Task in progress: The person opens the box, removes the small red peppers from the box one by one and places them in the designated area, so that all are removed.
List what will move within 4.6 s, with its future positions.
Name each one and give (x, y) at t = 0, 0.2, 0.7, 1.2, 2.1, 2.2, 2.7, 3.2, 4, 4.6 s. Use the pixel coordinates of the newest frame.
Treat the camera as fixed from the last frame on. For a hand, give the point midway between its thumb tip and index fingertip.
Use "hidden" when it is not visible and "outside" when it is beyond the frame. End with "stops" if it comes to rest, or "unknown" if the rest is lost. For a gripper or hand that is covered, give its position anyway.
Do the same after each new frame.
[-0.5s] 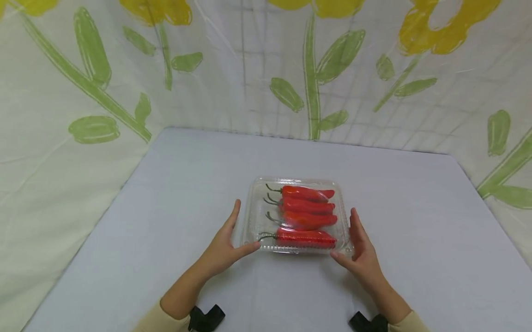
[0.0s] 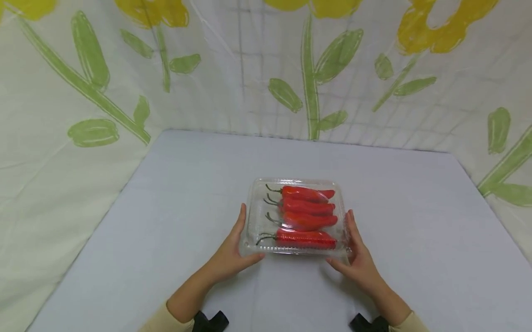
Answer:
clear plastic clamshell box: (297, 217) (297, 217) (297, 216) (297, 216) (296, 215) (296, 215) (297, 216) (295, 214) (298, 212) (299, 199)
left hand: (251, 228) (251, 226) (251, 229) (250, 230) (247, 229) (247, 229) (247, 229) (247, 229) (244, 224) (248, 178)
right hand: (334, 236) (335, 236) (333, 236) (331, 236) (332, 235) (333, 235) (337, 234) (338, 235) (343, 234) (346, 188)

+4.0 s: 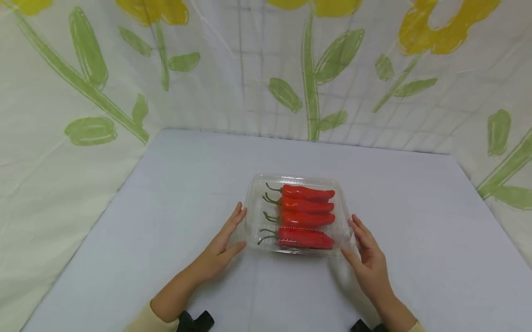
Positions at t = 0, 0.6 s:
clear plastic clamshell box: (298, 212) (299, 199)
left hand: (244, 224) (248, 178)
right hand: (344, 235) (346, 188)

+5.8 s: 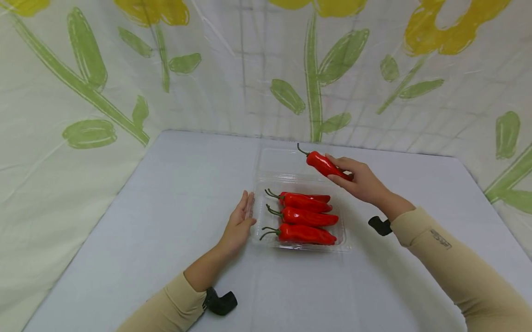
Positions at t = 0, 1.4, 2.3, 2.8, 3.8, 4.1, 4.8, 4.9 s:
small red pepper: (327, 167) (353, 161) (346, 165) stops
right hand: (325, 168) (353, 160) (346, 166) (344, 165) (325, 178) (312, 191) (298, 202) (297, 202)

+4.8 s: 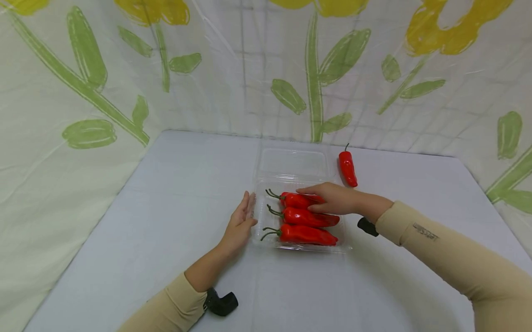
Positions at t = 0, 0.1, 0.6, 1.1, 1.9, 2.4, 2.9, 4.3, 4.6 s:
small red pepper: (308, 202) (307, 202) (307, 202) (308, 198) (311, 193) (329, 180) (344, 175) (372, 162) (374, 161)
right hand: (299, 203) (298, 203) (298, 204) (299, 202) (306, 193) (328, 182) (344, 176) (371, 159) (373, 159)

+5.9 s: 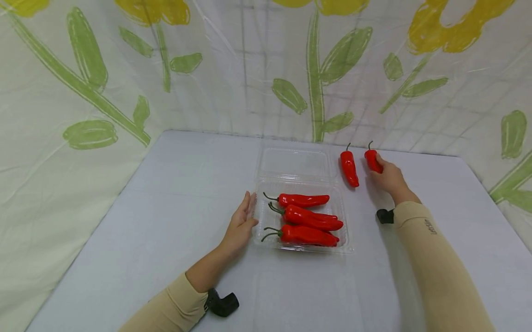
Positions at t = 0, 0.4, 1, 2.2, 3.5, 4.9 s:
right hand: (372, 162) (369, 165) (369, 165) (348, 169) (300, 211) (296, 217)

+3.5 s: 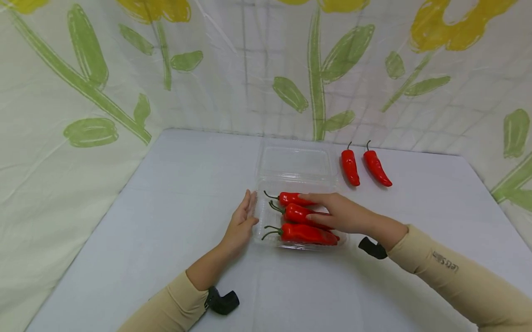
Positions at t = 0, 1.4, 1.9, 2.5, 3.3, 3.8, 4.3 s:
small red pepper: (311, 216) (309, 214) (310, 210) (324, 197) (355, 187) (376, 182) (389, 183)
right hand: (300, 209) (297, 215) (299, 207) (316, 193) (353, 178) (375, 171) (387, 171)

